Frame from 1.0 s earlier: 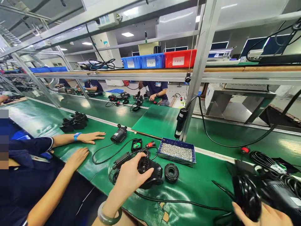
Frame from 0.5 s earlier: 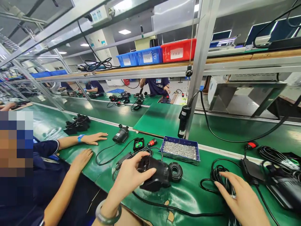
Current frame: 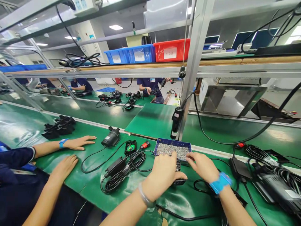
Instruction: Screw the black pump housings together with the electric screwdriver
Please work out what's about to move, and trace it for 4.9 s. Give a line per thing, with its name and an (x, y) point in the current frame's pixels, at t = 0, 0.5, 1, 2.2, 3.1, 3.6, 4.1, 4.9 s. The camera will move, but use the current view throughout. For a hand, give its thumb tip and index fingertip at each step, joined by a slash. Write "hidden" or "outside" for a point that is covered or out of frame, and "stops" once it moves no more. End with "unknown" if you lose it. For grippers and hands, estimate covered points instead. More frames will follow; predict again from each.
black pump housing: (177, 172) (171, 169) stops
left hand: (184, 173)/(173, 160) (170, 154)/(169, 153) (168, 147)/(170, 148) (159, 165)/(162, 164) (167, 146)/(168, 146) (166, 155)/(165, 155) (166, 153)/(167, 153) (163, 162)/(169, 157)
right hand: (186, 158)/(187, 159) (176, 154)/(179, 154) (182, 156)/(182, 160) (185, 157)/(182, 161) (174, 153)/(172, 159) unknown

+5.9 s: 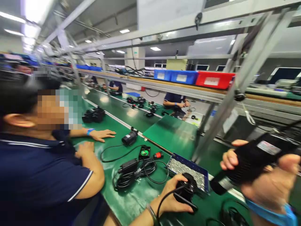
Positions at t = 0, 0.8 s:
black pump housing: (186, 190) (192, 195)
black electric screwdriver: (252, 160) (238, 158)
left hand: outside/(193, 186) (199, 222)/(192, 188)
right hand: outside/(241, 151) (276, 156)/(217, 151)

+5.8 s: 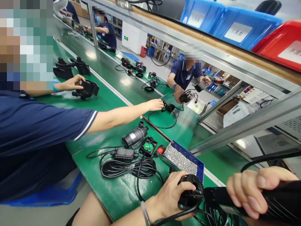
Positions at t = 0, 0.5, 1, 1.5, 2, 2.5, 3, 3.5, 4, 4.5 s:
black pump housing: (189, 191) (190, 191) (191, 191) (191, 192) (191, 192) (191, 184) (188, 184) stops
black electric screwdriver: (259, 200) (289, 207) (272, 174) (252, 163) (250, 162) (293, 182) outside outside outside outside
left hand: (196, 217)/(195, 187) (201, 219)/(194, 185) (200, 207)/(197, 187) (198, 206)/(197, 189) (198, 205)/(197, 189) (203, 203)/(192, 178) (187, 197)/(201, 175) (187, 195)/(191, 178) (188, 196)/(193, 177) (190, 197)/(194, 179)

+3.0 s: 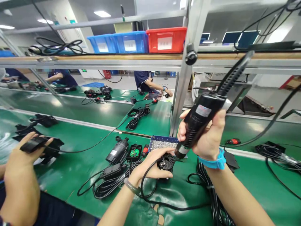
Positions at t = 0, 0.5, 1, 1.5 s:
black electric screwdriver: (198, 122) (185, 125) (189, 122) (195, 126)
left hand: (169, 172)/(174, 150) (169, 171)/(170, 157) stops
right hand: (227, 107)/(183, 118) (206, 116)/(172, 141) (205, 116)/(174, 140) (214, 123)/(181, 148)

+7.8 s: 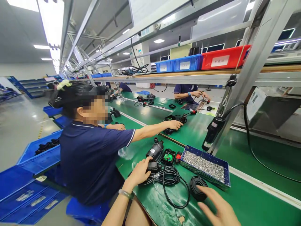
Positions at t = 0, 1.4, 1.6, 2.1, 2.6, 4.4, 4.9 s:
black pump housing: (155, 151) (205, 186) (202, 185) (200, 178) stops
coiled black power cable: (162, 176) outside outside hidden hidden hidden hidden
left hand: (147, 173)/(152, 160) (204, 184)/(203, 175) (209, 184)/(206, 178) (176, 158)/(176, 161) (195, 154)/(194, 153) (196, 162)/(197, 159) (195, 166)/(195, 165)

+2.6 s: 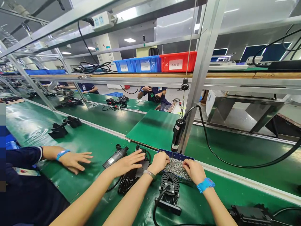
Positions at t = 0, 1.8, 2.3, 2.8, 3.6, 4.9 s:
left hand: (167, 159)/(167, 158) (169, 166)/(170, 163) (169, 170)/(169, 168) (167, 164)/(167, 162) (165, 173)/(169, 174) (170, 208)/(172, 178)

